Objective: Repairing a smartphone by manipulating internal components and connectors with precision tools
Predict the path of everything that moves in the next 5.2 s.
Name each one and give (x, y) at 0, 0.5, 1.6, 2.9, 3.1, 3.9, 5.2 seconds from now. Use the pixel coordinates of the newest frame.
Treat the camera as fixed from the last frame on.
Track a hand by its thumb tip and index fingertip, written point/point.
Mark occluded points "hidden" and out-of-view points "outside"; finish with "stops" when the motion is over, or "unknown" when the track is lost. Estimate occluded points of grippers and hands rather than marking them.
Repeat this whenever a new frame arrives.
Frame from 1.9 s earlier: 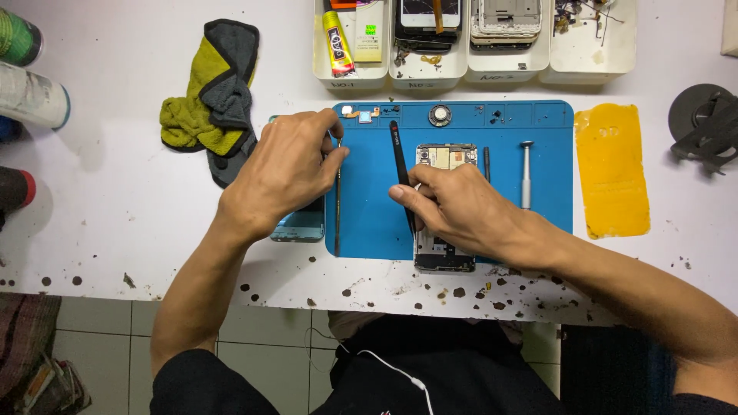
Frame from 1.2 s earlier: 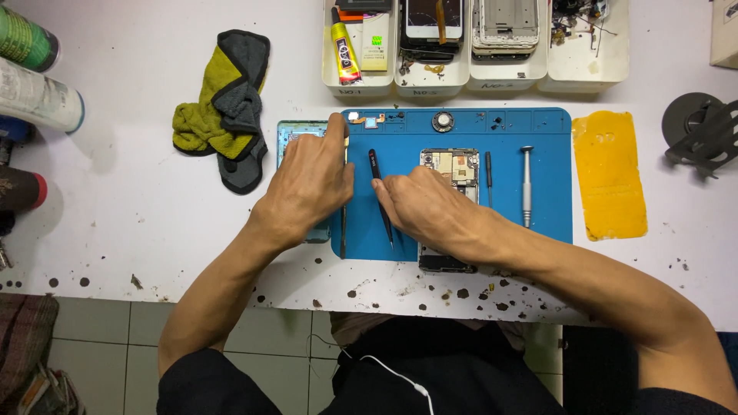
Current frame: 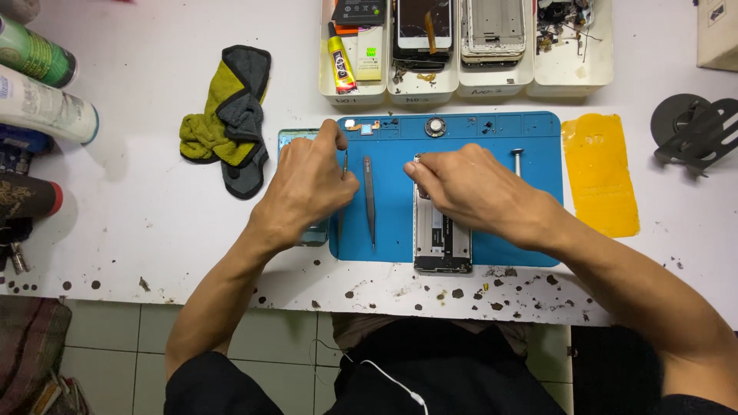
brass double-ended spudger: (341, 204) (417, 199) (552, 99) (569, 127) (597, 118) (563, 160) (532, 158)
silver precision screwdriver: (518, 173) (518, 173) (518, 173) (518, 173) (518, 173) (523, 191) (501, 193)
left hand: (337, 173)/(340, 148) (424, 179)/(411, 141) (434, 188)/(428, 166) (431, 186)/(427, 166) stops
right hand: (417, 164)/(428, 197) (407, 232)/(409, 234) (504, 134)/(502, 127) (538, 130)/(536, 131) (568, 122)/(554, 129) (525, 199)/(521, 167) (499, 182)/(504, 180)

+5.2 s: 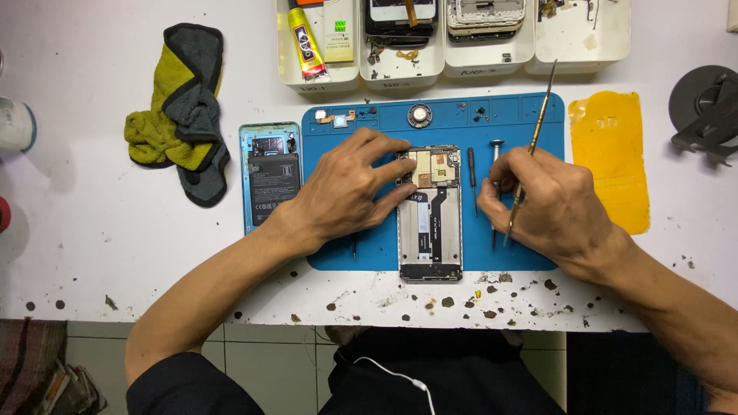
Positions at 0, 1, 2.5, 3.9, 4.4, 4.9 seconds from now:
brass double-ended spudger: (530, 152) (524, 174) (498, 170) (586, 153) (559, 102) (566, 112)
right hand: (492, 179)/(498, 178) (470, 201)/(496, 172) (471, 198)/(476, 174) (547, 163)/(530, 135) (511, 124)/(516, 110) (511, 134)/(533, 119)

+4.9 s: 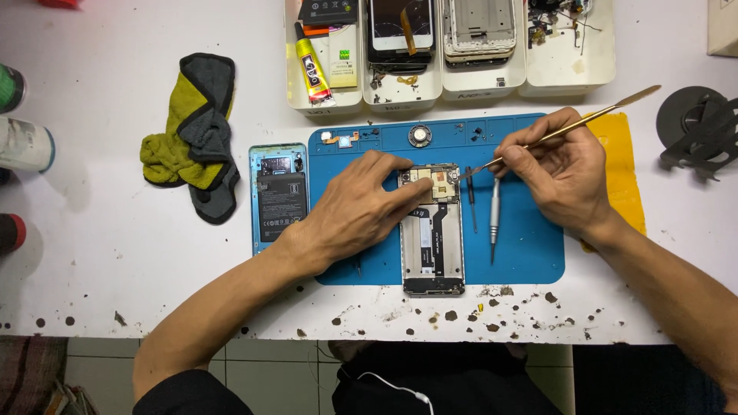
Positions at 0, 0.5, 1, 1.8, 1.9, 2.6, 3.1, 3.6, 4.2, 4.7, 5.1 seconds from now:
brass double-ended spudger: (557, 133) (557, 128) (555, 144) (552, 142) (553, 144) (551, 141) (550, 139) (574, 121) (569, 129) (555, 138) (552, 143)
left hand: (423, 200)/(425, 181) (409, 196)/(435, 183) (434, 196)/(446, 179) (433, 199)/(452, 180) (431, 200)/(452, 180) (432, 198)/(456, 179) (430, 198)/(457, 177) (430, 202)/(440, 177) (432, 200)/(425, 188) stops
right hand: (507, 153)/(527, 139) (510, 149)/(522, 139) (507, 163)/(521, 154) (499, 162)/(511, 157) (499, 163)/(515, 159) (500, 154)/(506, 159) (499, 154)/(503, 160) (537, 128)/(539, 145) (510, 157)/(519, 148) (504, 157)/(511, 151) (497, 162)/(504, 156)

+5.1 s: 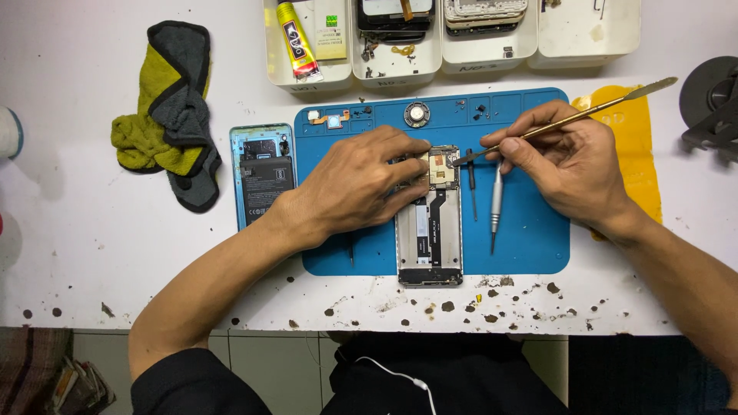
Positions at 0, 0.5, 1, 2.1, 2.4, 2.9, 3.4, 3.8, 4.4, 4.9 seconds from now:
brass double-ended spudger: (564, 122) (563, 122) (556, 114) (557, 108) (555, 108) (555, 105) (552, 103) (550, 103) (517, 125) (385, 212)
left hand: (428, 186)/(421, 171) (429, 187)/(421, 170) (430, 186)/(423, 170) (424, 189)/(440, 171) (424, 188)/(438, 171) (428, 187)/(449, 165) (428, 189)/(450, 166) (428, 188)/(448, 166) (391, 134)/(393, 120) (346, 194)/(334, 161)
right hand: (501, 143)/(509, 137) (502, 146)/(506, 138) (502, 139)/(501, 130) (499, 130)/(504, 121) (495, 130)/(500, 121) (497, 128)/(501, 129) (496, 126)/(499, 129) (492, 128)/(497, 130) (470, 185)/(471, 160) (378, 233)/(378, 228)

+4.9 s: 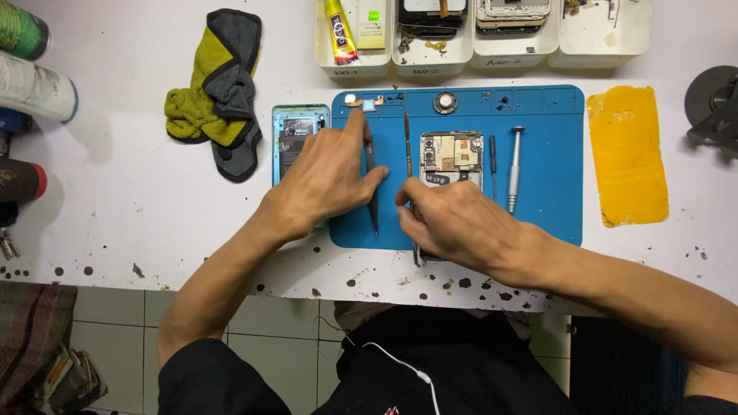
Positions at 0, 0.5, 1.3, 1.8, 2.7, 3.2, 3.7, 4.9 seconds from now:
black tweezers: (372, 188) (346, 186) (341, 182) (348, 182) (423, 179) (562, 108) (567, 120) (558, 117)
brass double-ended spudger: (412, 188) (388, 190) (382, 189) (383, 190) (386, 196) stops
left hand: (378, 169)/(368, 138) (359, 171)/(362, 145) (352, 163)/(351, 145) (351, 161)/(350, 144) (399, 166)/(397, 125) (421, 178)/(430, 158) (427, 177)/(429, 156) (427, 176)/(428, 156)
right hand: (404, 207)/(404, 203) (381, 208)/(385, 212) (380, 201)/(380, 210) (388, 201)/(381, 205) (389, 202)/(403, 192) (530, 127)/(535, 112) (535, 131)/(535, 129) (531, 132)/(534, 128)

